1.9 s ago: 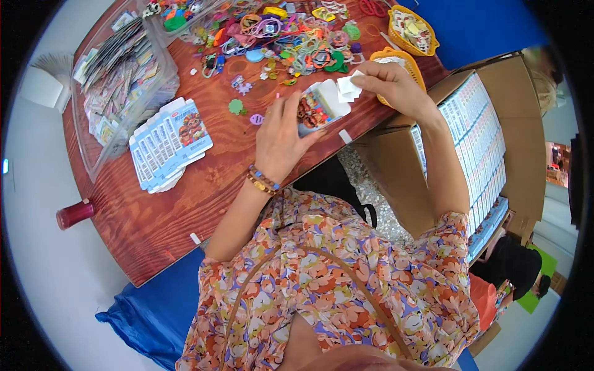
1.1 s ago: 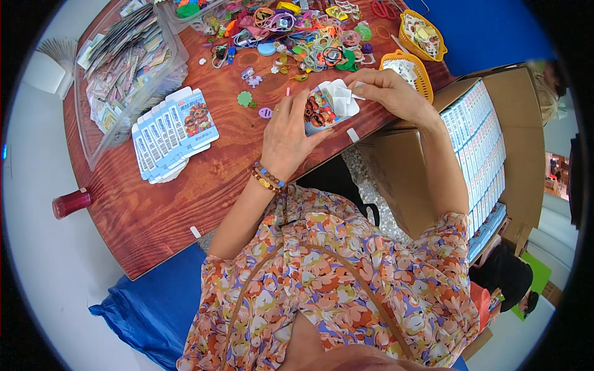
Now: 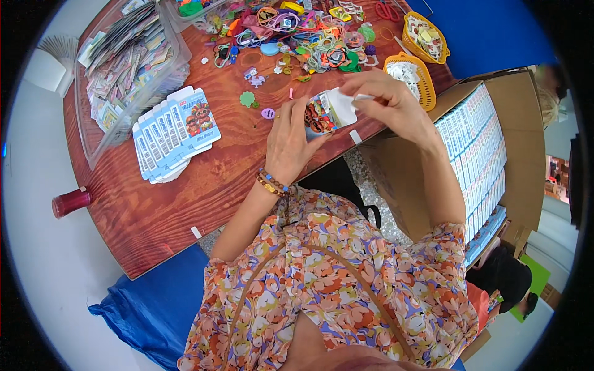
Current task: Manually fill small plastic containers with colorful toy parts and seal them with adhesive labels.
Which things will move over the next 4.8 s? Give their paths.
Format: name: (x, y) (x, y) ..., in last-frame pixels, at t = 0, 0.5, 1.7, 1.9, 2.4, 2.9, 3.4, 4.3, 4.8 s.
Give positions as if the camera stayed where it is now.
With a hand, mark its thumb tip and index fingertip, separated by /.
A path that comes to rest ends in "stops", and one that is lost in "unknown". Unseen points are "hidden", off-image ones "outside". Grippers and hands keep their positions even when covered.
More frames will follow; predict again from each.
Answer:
blue cartoon-printed small box: (326, 113) (320, 110) (293, 113) (299, 113) (281, 107) (289, 125) (284, 150) (289, 158) (291, 160)
bunch of small white packets: (351, 98) (376, 84) hidden hidden hidden hidden hidden hidden hidden
small picture packet: hidden hidden (391, 30) (319, 100) hidden hidden hidden hidden hidden
left hand: (326, 134)/(307, 96) (320, 133)/(299, 95) (301, 137)/(274, 102) (306, 135)/(278, 98) (297, 127)/(258, 97) (282, 134)/(264, 102) (280, 156)/(272, 130) (282, 159)/(276, 136) (286, 160)/(265, 129)
right hand: (357, 105)/(349, 99) (382, 88)/(370, 81) (399, 30)/(397, 33) (332, 90)/(338, 90) (309, 119)/(307, 104) (308, 118)/(301, 102) (299, 136)/(288, 117) (296, 128)/(292, 127) (298, 135)/(287, 132)

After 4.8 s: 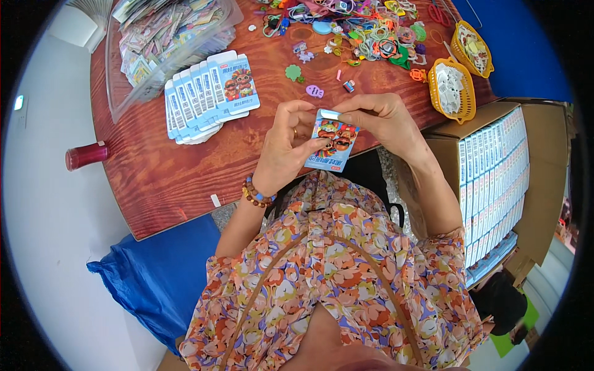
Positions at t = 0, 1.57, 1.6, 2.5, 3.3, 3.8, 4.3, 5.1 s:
blue cartoon-printed small box: (332, 142) (346, 138) (348, 136) (525, 201) hidden hidden hidden hidden
blue cartoon-printed small box: (237, 83) (237, 83) (237, 83) (237, 83) (237, 83) (237, 83) (241, 83) (248, 92)
left hand: (326, 140)/(310, 105) (342, 136)/(341, 113) (343, 135)/(342, 112) (329, 138)/(336, 110) (278, 110)/(271, 90) (252, 103)/(213, 87) (248, 106)/(218, 91) (271, 102)/(224, 79)
right hand: (343, 117)/(333, 112) (369, 131)/(362, 102) (367, 135)/(361, 106) (525, 210)/(531, 206) (539, 189)/(544, 182) (293, 109)/(283, 98) (240, 55)/(246, 49) (270, 65)/(270, 55)

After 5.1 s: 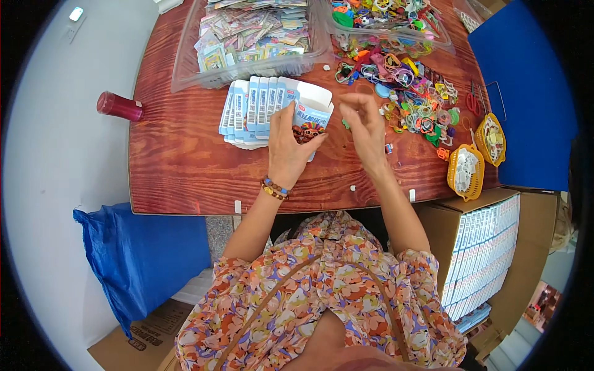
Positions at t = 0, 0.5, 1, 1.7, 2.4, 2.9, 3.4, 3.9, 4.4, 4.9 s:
blue cartoon-printed small box: (310, 122) (333, 140) (336, 154) (337, 170) (342, 179) (344, 179) (340, 178) (328, 130) (273, 142) (294, 127)
left hand: (324, 138)/(292, 102) (324, 142)/(314, 119) (328, 154)/(321, 131) (329, 169)/(329, 141) (336, 178)/(328, 144) (337, 175)/(333, 142) (337, 173)/(337, 151) (329, 158)/(285, 111) (296, 159)/(263, 128) (311, 144)/(282, 112)
right hand: (338, 107)/(340, 98) (346, 126)/(342, 109) (351, 142)/(346, 122) (354, 148)/(348, 135) (358, 155)/(351, 147) (357, 164)/(349, 147) (355, 164)/(348, 150) (347, 120)/(340, 115) (275, 37)/(269, 34) (338, 75)/(337, 58)

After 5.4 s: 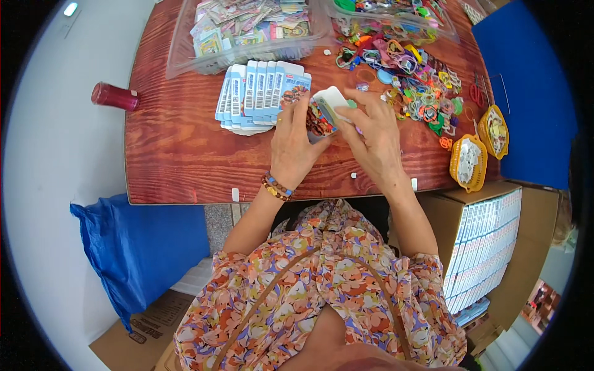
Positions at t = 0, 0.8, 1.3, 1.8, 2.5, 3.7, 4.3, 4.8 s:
blue cartoon-printed small box: (323, 114) (321, 138) (330, 133) (320, 132) (350, 126) (369, 141) (383, 150) (394, 150)
bunch of small white packets: hidden hidden hidden hidden hidden hidden (473, 155) (454, 161)
left hand: (332, 137)/(307, 93) (324, 157)/(306, 117) (330, 152)/(323, 109) (321, 152)/(307, 110) (349, 147)/(338, 108) (369, 161)/(366, 120) (380, 170)/(382, 129) (386, 169)/(390, 130)
right hand: (352, 117)/(349, 100) (364, 91)/(365, 82) (351, 135)/(344, 125) (348, 109)/(353, 98) (367, 118)/(367, 112) (475, 157)/(472, 163) (477, 161)/(477, 163) (462, 165)/(458, 170)

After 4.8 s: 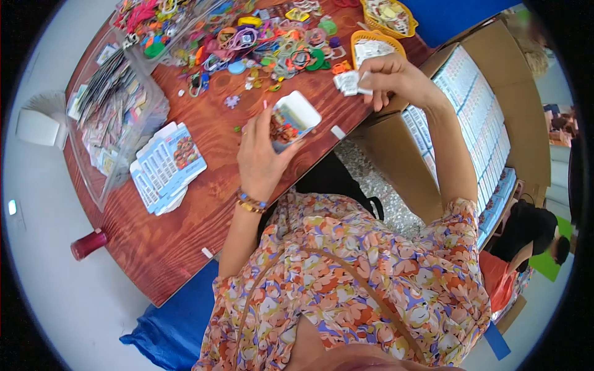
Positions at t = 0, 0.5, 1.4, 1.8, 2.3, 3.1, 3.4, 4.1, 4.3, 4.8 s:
blue cartoon-printed small box: (291, 122) (294, 121) (232, 159) (233, 153) (245, 147) (249, 144) stops
yellow basket of white packets: (377, 52) (377, 52) (377, 57) (381, 47) (511, 148) (476, 291) (471, 296) (513, 215) (504, 175) (499, 179)
bunch of small white packets: (351, 83) (309, 110) hidden hidden hidden hidden hidden hidden hidden hidden
left hand: (298, 143)/(270, 109) (304, 141)/(274, 104) (253, 170)/(219, 151) (249, 164)/(219, 144) (258, 158)/(234, 133) (259, 150)/(240, 127) (258, 148)/(239, 126) (255, 147)/(233, 127) (254, 146)/(233, 125) (257, 149)/(238, 127)
right hand: (362, 80)/(363, 88) (311, 113)/(315, 114) (376, 85)/(379, 80) (385, 77)/(381, 74) (496, 164)/(494, 157) (472, 298)/(473, 294) (467, 303)/(468, 299) (501, 229)/(501, 225) (494, 191)/(494, 186) (474, 198)/(488, 187)

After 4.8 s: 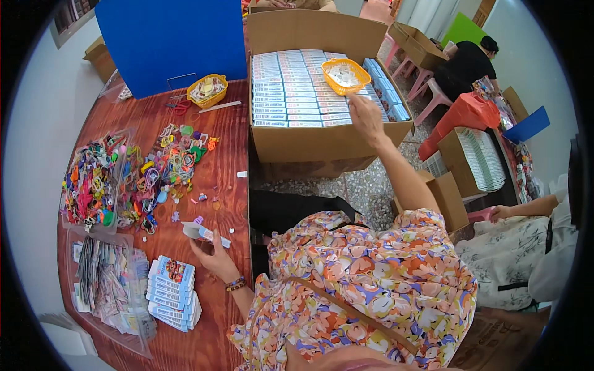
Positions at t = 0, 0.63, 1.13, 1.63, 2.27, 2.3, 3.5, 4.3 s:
blue cartoon-printed small box: (204, 234) (207, 232) (215, 231) (210, 242) (211, 228) (212, 227) (213, 230) (227, 206)
left hand: (213, 232)/(192, 232) (225, 231)/(195, 229) (233, 232)/(199, 229) (226, 240)/(194, 241) (227, 232)/(187, 224) (227, 232)/(187, 225) (232, 229)/(201, 231) (240, 213)/(206, 205)
right hand: (354, 105)/(350, 89) (314, 109)/(308, 99) (222, 202)/(219, 198) (193, 128)/(196, 127) (189, 134)/(192, 124) (188, 135)/(192, 125) (219, 129)/(219, 129) (228, 126)/(232, 126)

